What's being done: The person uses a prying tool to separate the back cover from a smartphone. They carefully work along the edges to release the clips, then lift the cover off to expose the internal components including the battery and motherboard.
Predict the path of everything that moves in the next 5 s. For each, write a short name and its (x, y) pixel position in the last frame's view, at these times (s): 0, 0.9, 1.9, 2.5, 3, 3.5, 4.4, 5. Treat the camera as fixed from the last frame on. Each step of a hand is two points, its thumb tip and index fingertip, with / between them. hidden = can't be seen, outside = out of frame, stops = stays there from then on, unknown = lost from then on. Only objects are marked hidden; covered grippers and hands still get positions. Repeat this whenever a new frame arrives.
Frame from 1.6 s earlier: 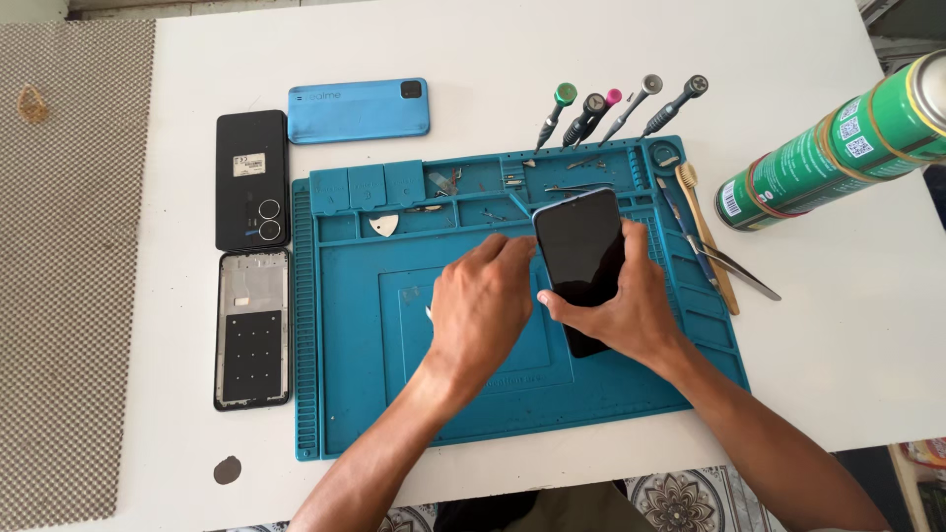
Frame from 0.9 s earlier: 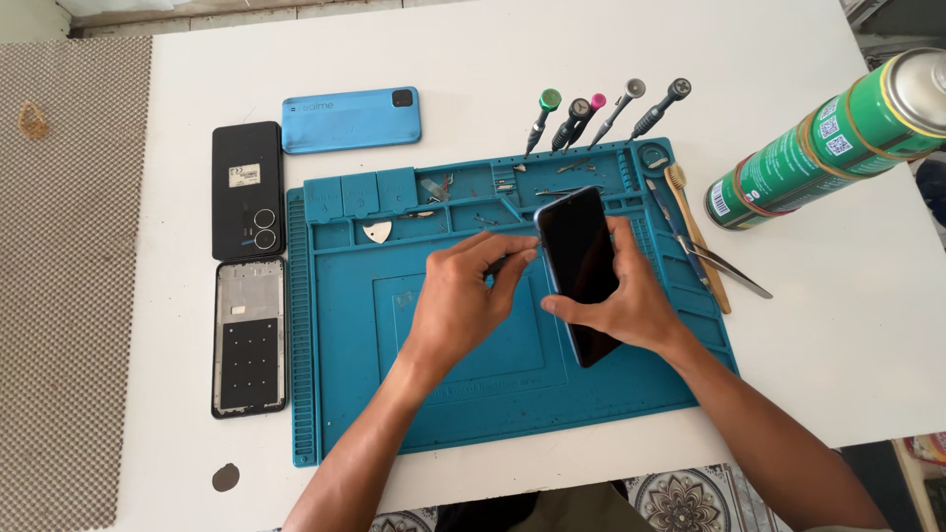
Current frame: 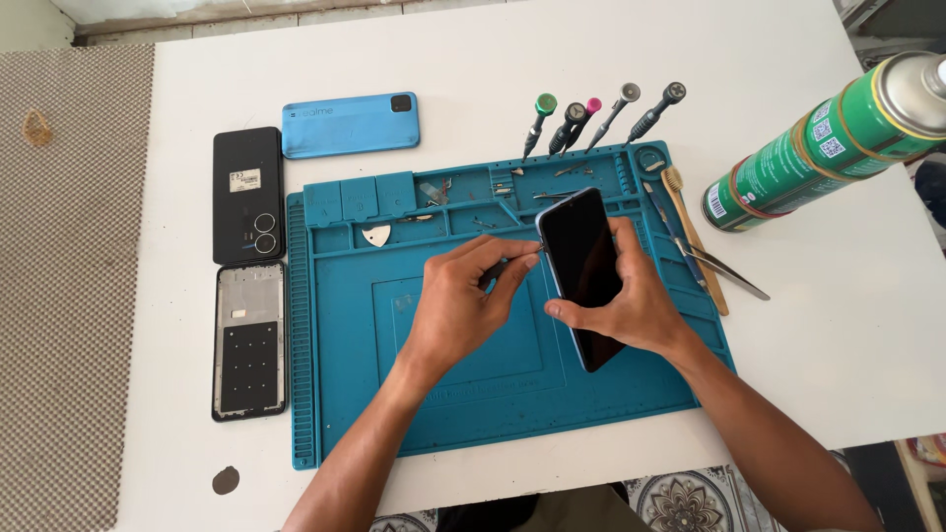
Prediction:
smartphone with black screen and blue frame: (582, 276) (730, 200) (639, 246) (635, 246) (633, 254) (626, 268) (624, 266) (629, 253)
blue pen-shaped craft knife: (676, 239) hidden (551, 242) (553, 243) hidden hidden (542, 270) (572, 313)
black SIM tray: hidden hidden hidden hidden hidden (597, 238) (596, 236) (588, 211)
left hand: (531, 261)/(534, 246) (655, 209)/(661, 207) (590, 222)/(595, 207) (584, 227)/(583, 220) (585, 232)/(586, 232) (587, 247)/(586, 259) (578, 237)/(589, 251) (566, 213)/(578, 195)
right hand: (552, 311)/(580, 237) (723, 195)/(717, 171) (602, 273)/(635, 199) (590, 279)/(638, 203) (596, 289)/(629, 211) (602, 302)/(621, 229) (599, 300)/(617, 222) (587, 277)/(636, 205)

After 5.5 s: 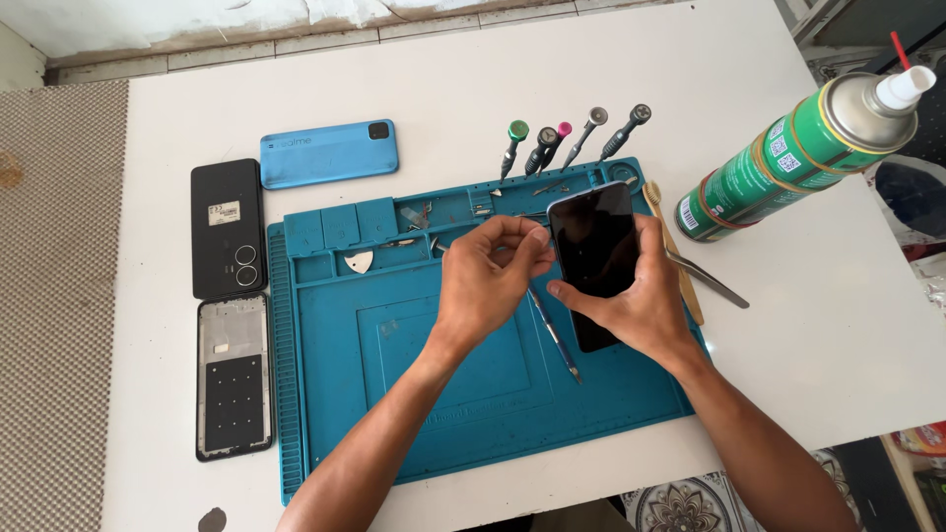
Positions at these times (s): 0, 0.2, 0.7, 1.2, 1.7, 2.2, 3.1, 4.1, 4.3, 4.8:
smartphone with black screen and blue frame: (597, 263) (593, 266) (587, 269) (588, 266) (596, 261) (599, 263) (631, 239) (587, 271) (589, 279) (588, 284)
blue pen-shaped craft knife: (553, 331) (553, 331) (553, 331) (553, 331) (553, 331) (553, 331) (553, 331) (531, 244) (493, 262) (424, 286)
slim silver screwdriver: (465, 261) (465, 261) (465, 261) (465, 261) (465, 261) (465, 261) (448, 235) stops
black SIM tray: (547, 235) (543, 237) (534, 244) (525, 248) hidden hidden (356, 292) stops
left hand: (537, 234)/(541, 236) (532, 236)/(537, 231) (532, 237)/(536, 236) (523, 232)/(527, 231) (384, 257)/(390, 254) (373, 278)/(360, 263) (497, 270)/(486, 258) (523, 253)/(527, 260) (492, 274)/(486, 280) (368, 265)/(340, 274)
right hand: (556, 289)/(610, 224) (554, 292)/(607, 225) (549, 294)/(602, 228) (546, 291)/(602, 222) (552, 287)/(606, 218) (553, 284)/(604, 217) (603, 240)/(636, 208) (602, 256)/(599, 233) (624, 235)/(622, 223) (622, 244)/(618, 229)

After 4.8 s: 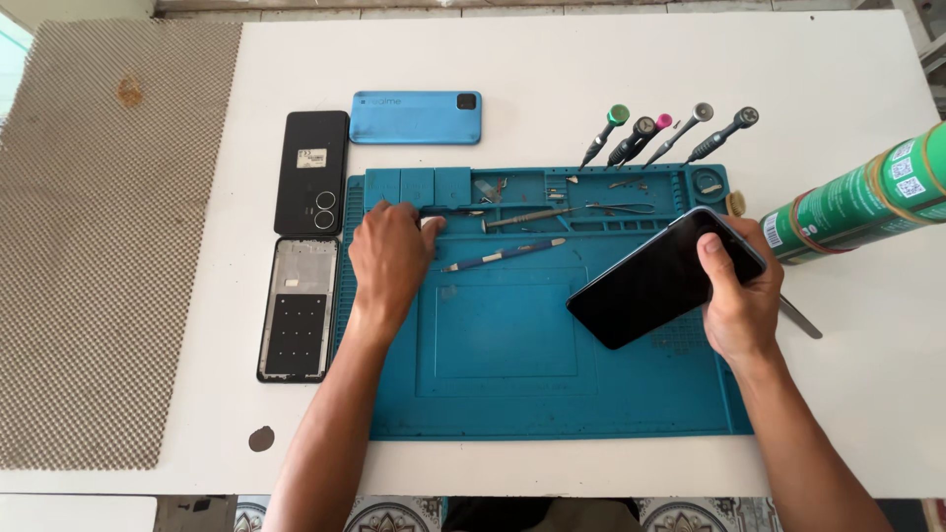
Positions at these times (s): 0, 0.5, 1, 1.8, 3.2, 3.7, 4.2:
smartphone with black screen and blue frame: (662, 278) (622, 282) (595, 279) (598, 279) (608, 287) stops
triangular metal prying pick: (432, 223) (479, 214) (556, 248) hidden (567, 257) hidden hidden
left hand: (442, 223)/(412, 227) (485, 226)/(485, 209) (551, 249)/(552, 234) (550, 253)/(546, 237) (563, 268)/(561, 251) (560, 271)/(555, 250) (567, 281)/(564, 258)
right hand: (708, 242)/(705, 228) (662, 249)/(654, 236) (609, 237)/(607, 234) (584, 255)/(595, 240) (609, 269)/(620, 257) (605, 268)/(617, 254) (597, 268)/(614, 252)

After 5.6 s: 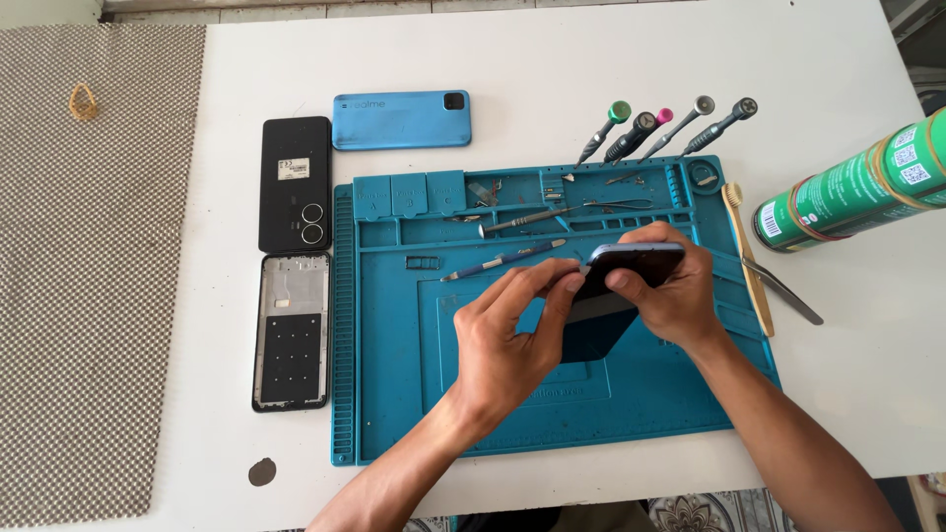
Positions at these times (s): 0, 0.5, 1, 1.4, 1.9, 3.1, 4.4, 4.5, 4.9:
left hand: (573, 284)/(570, 261) (569, 284)/(566, 265) (573, 289)/(568, 267) (567, 289)/(568, 267) (571, 292)/(564, 276) (568, 295)/(567, 280) (551, 291)/(560, 275) (552, 293)/(560, 277) (558, 287)/(557, 277)
right hand: (612, 282)/(617, 255) (600, 290)/(613, 270) (595, 292)/(617, 276) (595, 291)/(616, 275) (596, 301)/(618, 283) (586, 308)/(612, 294) (583, 314)/(608, 294) (583, 316)/(607, 296) (576, 310)/(601, 290)

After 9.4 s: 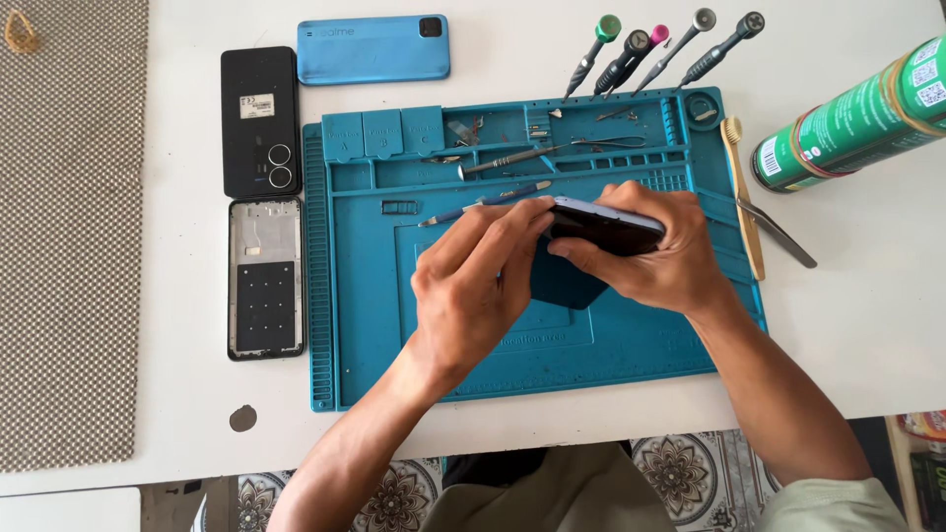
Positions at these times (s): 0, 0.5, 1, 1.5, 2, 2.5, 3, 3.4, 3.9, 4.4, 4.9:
smartphone with black screen and blue frame: (594, 241) (593, 252) (600, 253) (602, 256) (605, 274) (607, 272) (619, 264) (614, 256) (562, 269) (562, 271) (552, 278)
triangular metal prying pick: hidden hidden hidden hidden hidden (575, 235) (581, 232) (582, 222) (532, 222) (530, 232) (522, 238)
left hand: (533, 224)/(541, 201) (534, 234)/(538, 218) (531, 253)/(545, 219) (529, 277)/(557, 223) (522, 298)/(547, 273) (548, 283)/(583, 234) (578, 236)/(572, 287) (590, 218)/(585, 282) (547, 211)/(557, 265) (552, 222)/(544, 285) (542, 234)/(527, 286)
right hand: (562, 250)/(583, 224) (560, 269)/(596, 248) (561, 271)/(597, 252) (560, 271)/(592, 251) (557, 308)/(579, 270) (563, 275)/(584, 251) (642, 330)/(630, 216) (625, 290)/(601, 201) (578, 223)/(572, 202) (582, 219)/(575, 204) (567, 214)/(561, 207)

